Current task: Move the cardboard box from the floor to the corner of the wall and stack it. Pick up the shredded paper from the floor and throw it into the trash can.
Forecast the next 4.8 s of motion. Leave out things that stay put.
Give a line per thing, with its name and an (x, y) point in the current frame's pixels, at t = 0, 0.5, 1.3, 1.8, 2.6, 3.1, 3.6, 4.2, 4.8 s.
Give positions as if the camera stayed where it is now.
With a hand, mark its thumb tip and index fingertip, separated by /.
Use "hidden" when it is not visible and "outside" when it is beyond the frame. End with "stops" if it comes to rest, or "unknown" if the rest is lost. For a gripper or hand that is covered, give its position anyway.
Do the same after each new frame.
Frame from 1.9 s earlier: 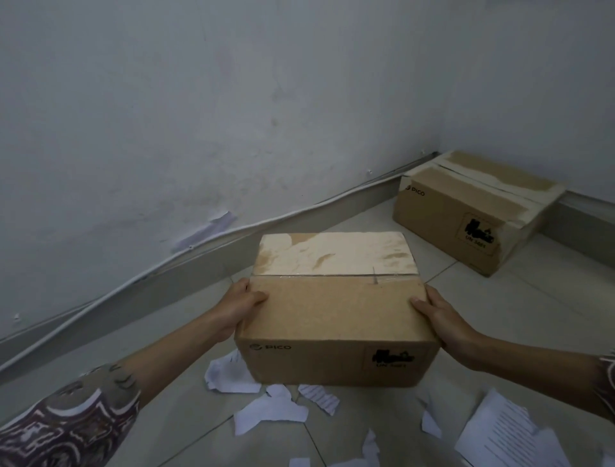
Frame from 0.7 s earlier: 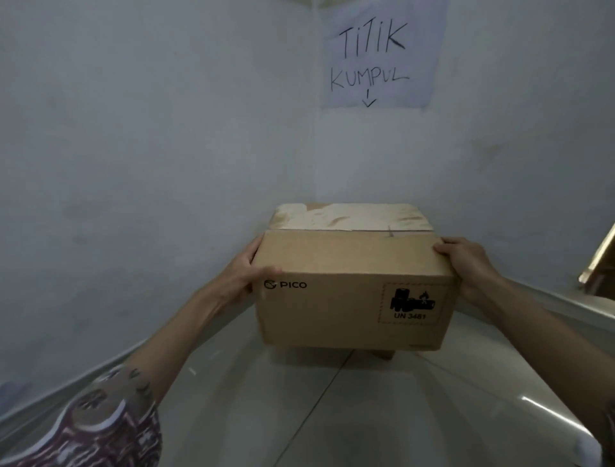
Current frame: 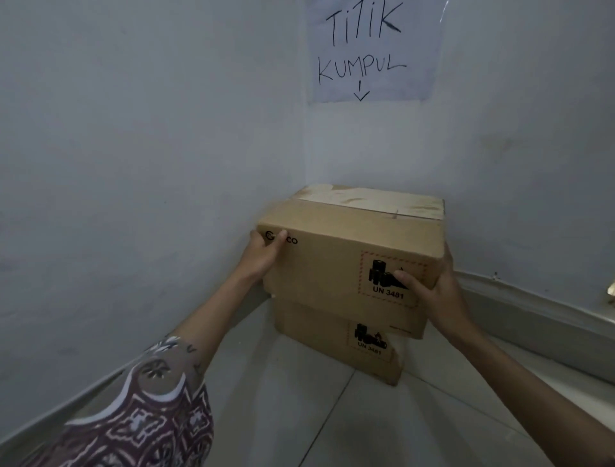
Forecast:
PICO cardboard box: (354, 260) (349, 245) (145, 344) stops
left hand: (286, 228)/(266, 223) (291, 223)/(276, 218) (168, 416)/(159, 387) outside outside outside outside unknown
right hand: (395, 271)/(421, 234) (386, 256)/(418, 223) (257, 401)/(273, 369) outside outside outside outside outside outside

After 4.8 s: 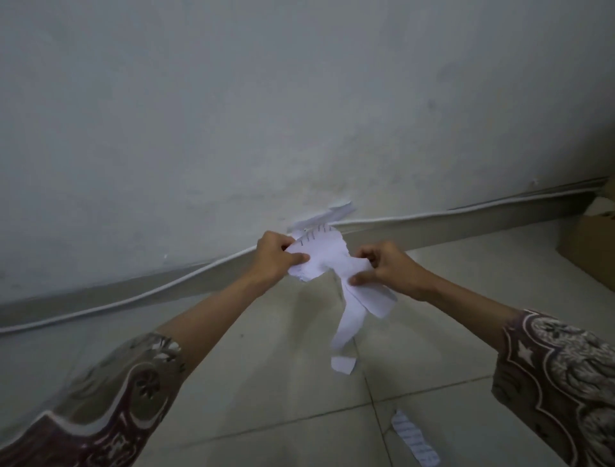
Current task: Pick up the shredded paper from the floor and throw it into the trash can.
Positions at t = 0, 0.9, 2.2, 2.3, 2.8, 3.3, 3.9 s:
rounded paper scrap with printed edge: (315, 251) (467, 234) hidden hidden hidden hidden hidden
oblong white paper scrap: (365, 286) (544, 255) hidden hidden hidden hidden hidden
long bent paper scrap: (348, 327) (465, 280) hidden hidden hidden hidden hidden
left hand: (306, 261)/(295, 262) (453, 234)/(456, 235) unknown
right hand: (350, 282)/(354, 274) (527, 224)/(536, 230) unknown

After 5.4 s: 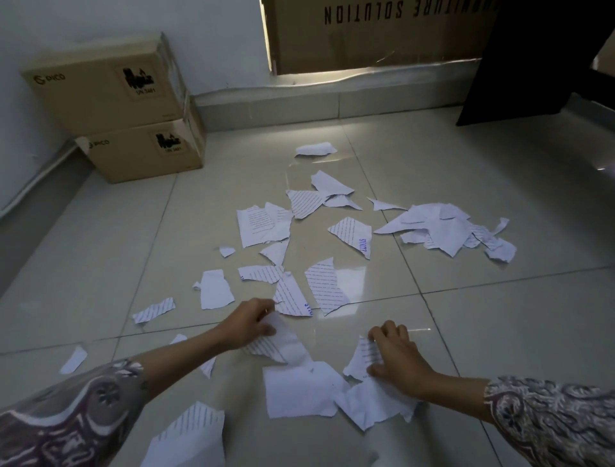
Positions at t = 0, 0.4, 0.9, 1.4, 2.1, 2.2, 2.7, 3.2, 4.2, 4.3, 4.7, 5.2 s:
pointed printed paper scrap: (279, 342) (232, 355) (182, 435) (198, 449) (204, 451) (203, 451) (221, 450) (230, 463) (472, 245) (589, 259) outside outside
large paper scrap with printed edge: (187, 438) (187, 438) (187, 438) (187, 438) (187, 438) (187, 438) (208, 458) (216, 464) (563, 163) outside hidden hidden
torn paper scrap with text lines: (384, 380) (381, 373) (372, 365) (371, 300) (358, 393) (363, 390) (357, 390) (359, 369) outside outside hidden hidden
large blank paper scrap: (303, 390) (303, 390) (303, 390) (303, 390) (303, 390) (303, 390) (289, 374) (281, 378) stops
left hand: (273, 329)/(263, 320) (229, 337)/(214, 341) (170, 409)/(169, 404) (198, 425)/(183, 399) (189, 428)/(182, 426) (187, 428)/(182, 428) (228, 424)/(219, 385) (227, 447)/(237, 407) (483, 195)/(469, 209) (607, 195)/(600, 213) outside unknown
right hand: (365, 363)/(367, 338) (362, 353)/(368, 345) (362, 348)/(363, 333) (349, 270)/(348, 271) (326, 390)/(329, 391) (328, 387)/(335, 388) (323, 380)/(332, 382) (314, 371)/(302, 368) outside outside unknown

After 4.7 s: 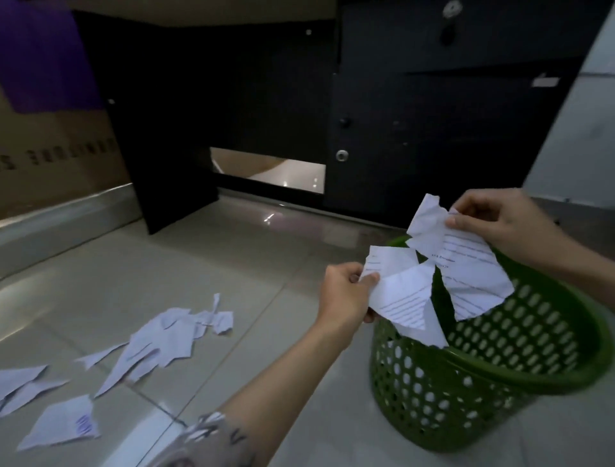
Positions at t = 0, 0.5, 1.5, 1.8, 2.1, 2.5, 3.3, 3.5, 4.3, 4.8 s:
pointed printed paper scrap: (404, 297) (450, 327) hidden hidden hidden hidden hidden hidden hidden hidden
torn paper scrap with text lines: (463, 260) (480, 351) hidden hidden hidden hidden hidden hidden hidden hidden
left hand: (373, 273)/(379, 287) (394, 278)/(389, 275) outside outside outside outside outside outside outside outside
right hand: (443, 221)/(445, 226) (466, 295)/(470, 299) outside outside outside outside outside outside outside outside

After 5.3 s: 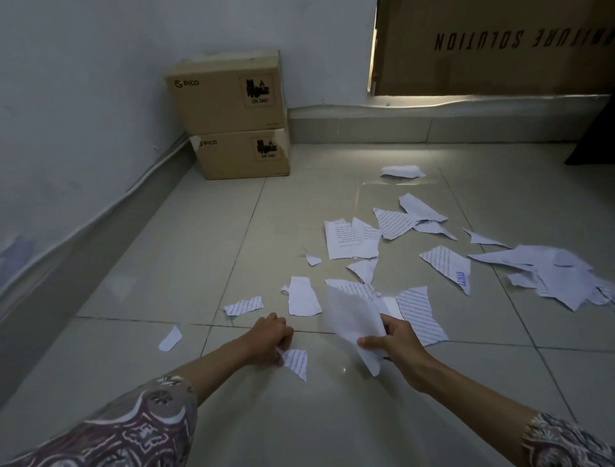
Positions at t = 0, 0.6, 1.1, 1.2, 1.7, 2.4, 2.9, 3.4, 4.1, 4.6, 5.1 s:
large blank paper scrap: (356, 323) (324, 291) (316, 300) (311, 301) (302, 301) (392, 236) outside hidden hidden hidden hidden
small printed paper strip: (244, 306) (252, 307) (219, 303) (197, 311) (184, 333) (311, 249) outside hidden hidden hidden hidden
left hand: (284, 357)/(286, 346) (247, 320)/(240, 311) (219, 320)/(205, 308) (199, 328)/(184, 322) (183, 348)/(166, 346) (313, 263)/(315, 252) outside unknown
right hand: (355, 339)/(360, 321) (327, 309)/(331, 298) (320, 317)/(324, 303) (315, 318)/(320, 303) (305, 317)/(308, 306) (396, 255)/(397, 242) outside unknown

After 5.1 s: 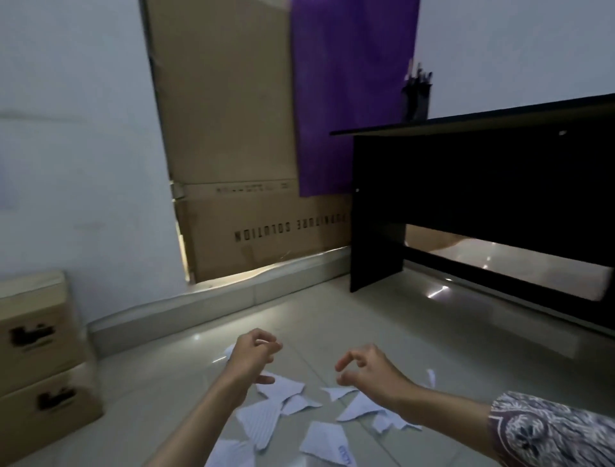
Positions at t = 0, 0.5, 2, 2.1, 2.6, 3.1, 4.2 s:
left hand: (279, 340)/(278, 340) (197, 441)/(190, 436) outside outside outside outside outside
right hand: (336, 372)/(335, 369) (246, 449)/(246, 443) outside outside outside outside outside

